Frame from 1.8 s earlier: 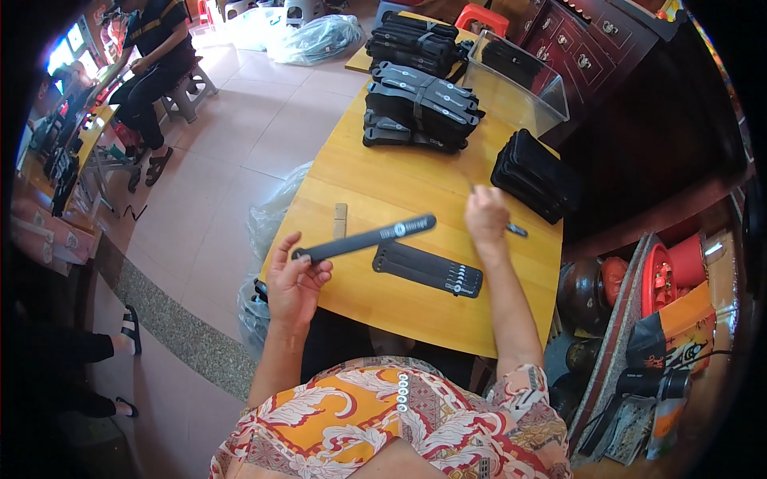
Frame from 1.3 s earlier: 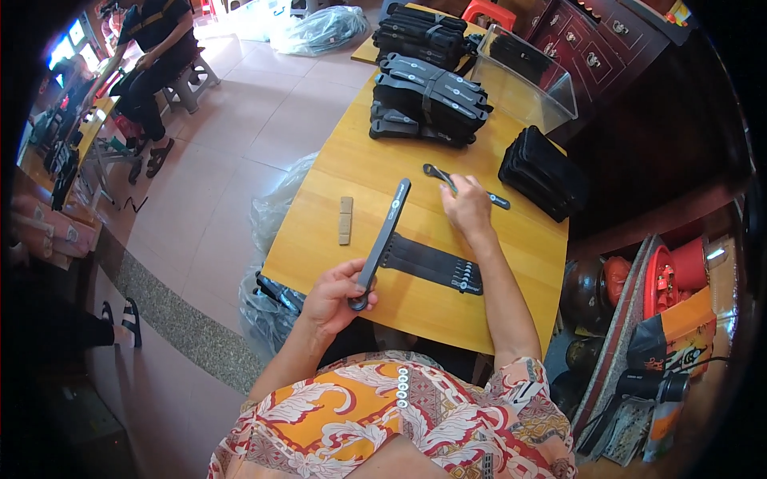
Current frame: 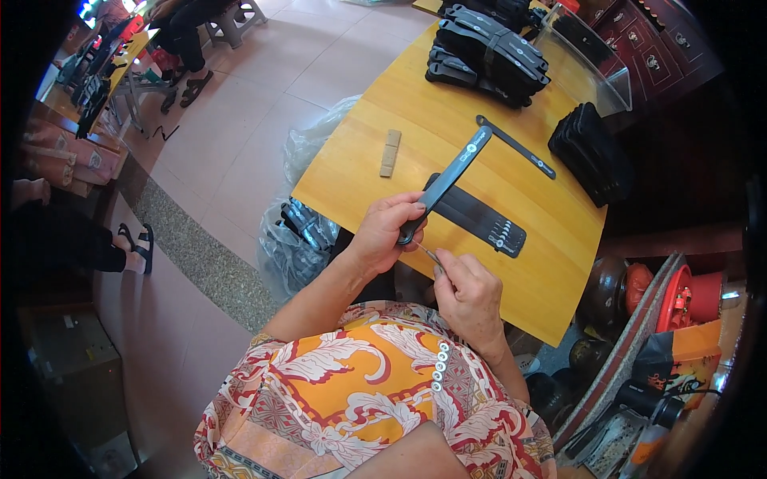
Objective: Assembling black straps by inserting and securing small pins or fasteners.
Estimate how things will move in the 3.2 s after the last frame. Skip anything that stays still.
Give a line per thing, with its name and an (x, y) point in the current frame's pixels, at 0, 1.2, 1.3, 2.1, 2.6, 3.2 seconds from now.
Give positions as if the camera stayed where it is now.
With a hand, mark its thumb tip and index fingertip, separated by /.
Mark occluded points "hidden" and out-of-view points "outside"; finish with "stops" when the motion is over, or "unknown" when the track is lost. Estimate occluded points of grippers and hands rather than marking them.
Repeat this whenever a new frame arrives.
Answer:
black strap stack with white logo: (448, 181) (452, 191) (452, 191) (450, 182) (454, 170) (463, 193)
small metal pick tool: (435, 261) (434, 249) (434, 249) (434, 241) (433, 248) (432, 236)
left hand: (420, 206)/(435, 200) (428, 212)/(440, 208) (429, 212)/(440, 210) (428, 210)/(435, 208) (428, 201)/(437, 203) (434, 199)/(442, 214)
right hand: (441, 272)/(440, 256) (451, 269)/(446, 248) (452, 269)/(446, 247) (449, 252)/(449, 243) (432, 256)/(422, 260) (451, 253)/(445, 244)

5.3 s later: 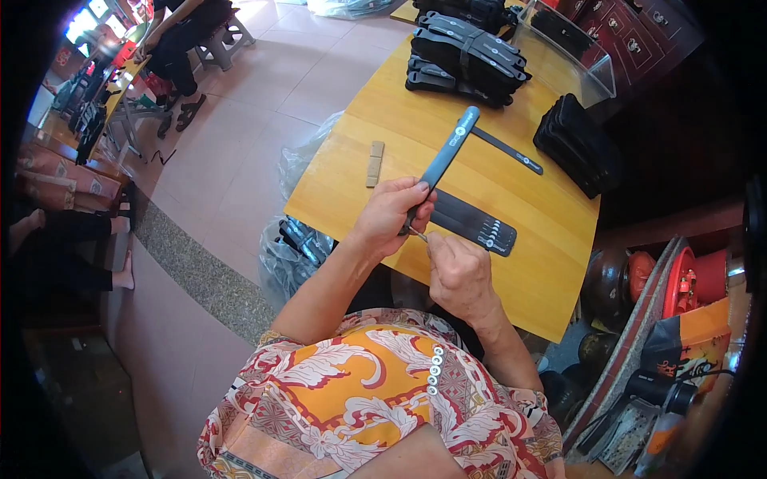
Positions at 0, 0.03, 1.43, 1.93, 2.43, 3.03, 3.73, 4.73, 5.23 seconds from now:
black strap stack with white logo: (440, 165) (442, 168) (449, 162) (428, 153) (448, 173) (494, 225) (480, 219) (468, 222) (455, 208)
small metal pick tool: (424, 238) (424, 240) (434, 241) (428, 242) (436, 249) (448, 249) hidden (450, 211) (459, 179)
left hand: (426, 184)/(433, 196) (428, 187)/(434, 201) (431, 173)/(447, 186) (423, 166)/(431, 181) (435, 180)/(450, 198) (450, 178)/(494, 240) (464, 215)/(460, 176) (446, 210)/(446, 220) (440, 205)/(442, 225)
right hand: (437, 257)/(433, 239) (438, 258)/(433, 240) (446, 261)/(444, 244) (432, 262)/(433, 248) (446, 263)/(444, 240) (457, 270)/(446, 236) (471, 226)/(457, 200) (460, 224)/(448, 201) (478, 196)/(474, 172)

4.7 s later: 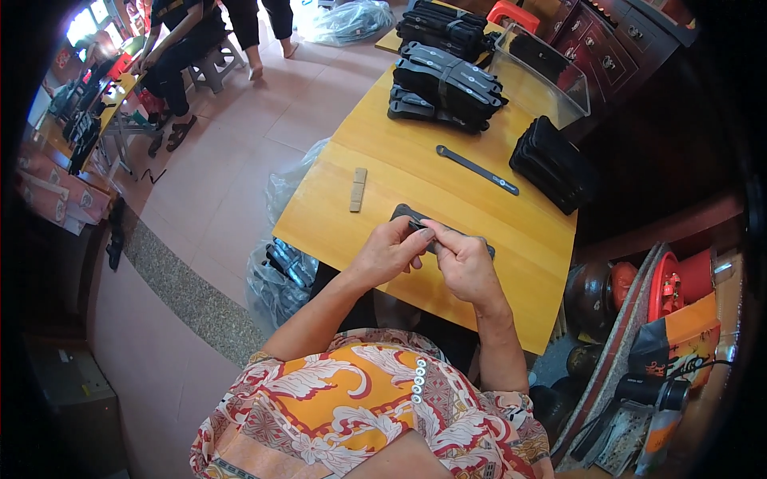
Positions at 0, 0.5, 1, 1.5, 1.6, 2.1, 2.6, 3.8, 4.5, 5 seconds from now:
black strap stack with white logo: (446, 242) (433, 229) (465, 213) (535, 233) (546, 240) (511, 258) (420, 254) (423, 223) (413, 212) (412, 212)
black strap with white logo: hidden hidden hidden hidden hidden hidden (590, 250) (472, 184) stops
small metal pick tool: (428, 231) (436, 202) (540, 229) (534, 236) (533, 237) (528, 244) (621, 250) (467, 194) (402, 286) (403, 287)
left hand: (425, 231)/(425, 240) (418, 226)/(421, 245) (431, 206)/(453, 200) (495, 248)/(504, 246) (486, 261)/(495, 250) (482, 254)/(487, 250) (379, 249)/(385, 243) (389, 250)/(401, 227) (389, 229)/(402, 222) (391, 231)/(400, 223)
right hand: (437, 244)/(426, 222) (455, 217)/(451, 194) (504, 222)/(519, 212) (543, 224)/(539, 229) (568, 235)/(566, 237) (533, 257)/(541, 248) (610, 240)/(609, 247) (455, 196)/(453, 198) (411, 297)/(406, 278) (411, 298)/(406, 278)

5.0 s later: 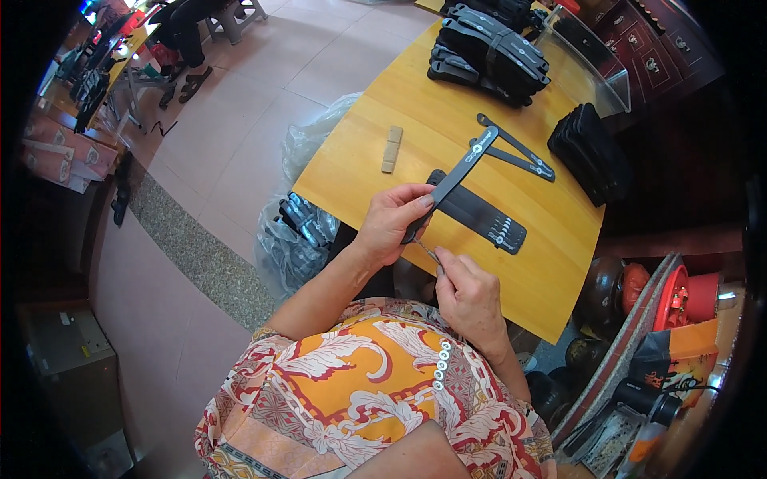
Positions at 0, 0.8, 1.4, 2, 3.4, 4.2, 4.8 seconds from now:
black strap stack with white logo: (452, 181) (460, 180) (469, 175) (474, 185) (481, 192) (454, 170) (449, 154)
small metal pick tool: (435, 260) (436, 251) (436, 256) (441, 251) (440, 247) (440, 244) (446, 242)
left hand: (428, 198)/(437, 191) (438, 206)/(437, 193) (441, 204)/(439, 191) (447, 200)/(450, 194) (455, 210)/(461, 217) (447, 180)/(454, 195) (449, 169)/(456, 185)
right hand: (443, 273)/(440, 251) (448, 270)/(443, 249) (440, 277)/(431, 260) (450, 264)/(441, 252) (450, 261)/(440, 251) (445, 267)/(446, 244) (452, 267)/(454, 244)

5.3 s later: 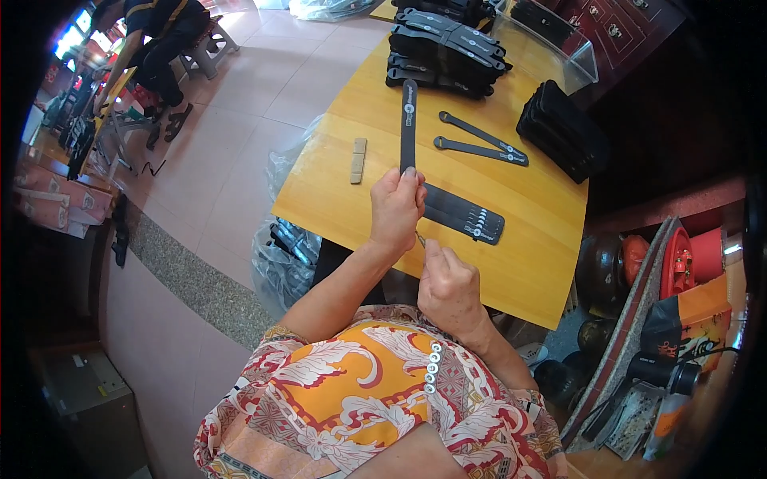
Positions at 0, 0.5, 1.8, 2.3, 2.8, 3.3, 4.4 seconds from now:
black strap stack with white logo: (407, 150) (464, 183) (512, 254) (502, 255) (503, 273) (502, 277) (419, 178)
black strap with white logo: hidden hidden hidden hidden hidden (594, 257) (499, 180)
small metal pick tool: (423, 242) (448, 260) (493, 254) (539, 282) (496, 262) (643, 246) (473, 187)
left hand: (414, 167)/(423, 180) (452, 194)/(462, 202) (482, 248)/(474, 265) (472, 234)/(473, 248) (486, 262)/(487, 251) (450, 289)/(457, 280) (388, 224)/(398, 208)
right hand: (427, 267)/(428, 243) (450, 271)/(453, 233) (495, 258)/(496, 236) (513, 289)/(527, 261) (496, 268)/(500, 259) (635, 241)/(634, 246) (472, 190)/(476, 164)

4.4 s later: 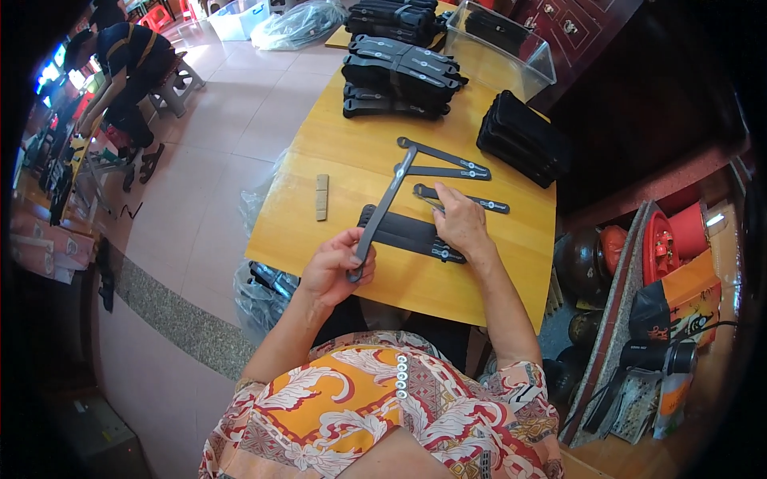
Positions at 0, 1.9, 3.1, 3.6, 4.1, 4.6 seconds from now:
black strap stack with white logo: (381, 210) (401, 210) (407, 220) (411, 221) stops
small metal pick tool: (439, 208) (397, 281) (391, 277) (390, 280) (397, 278) (403, 285)
left hand: (356, 258)/(365, 241) (382, 243)/(384, 232) (382, 245)/(384, 237) (384, 243)/(386, 238) (389, 244)/(393, 240) (402, 241)/(406, 258)
right hand: (439, 211)/(440, 185) (404, 292)/(401, 281) (399, 288)/(398, 284) (397, 288)/(396, 290) (402, 284)/(396, 282) (411, 293)/(407, 291)

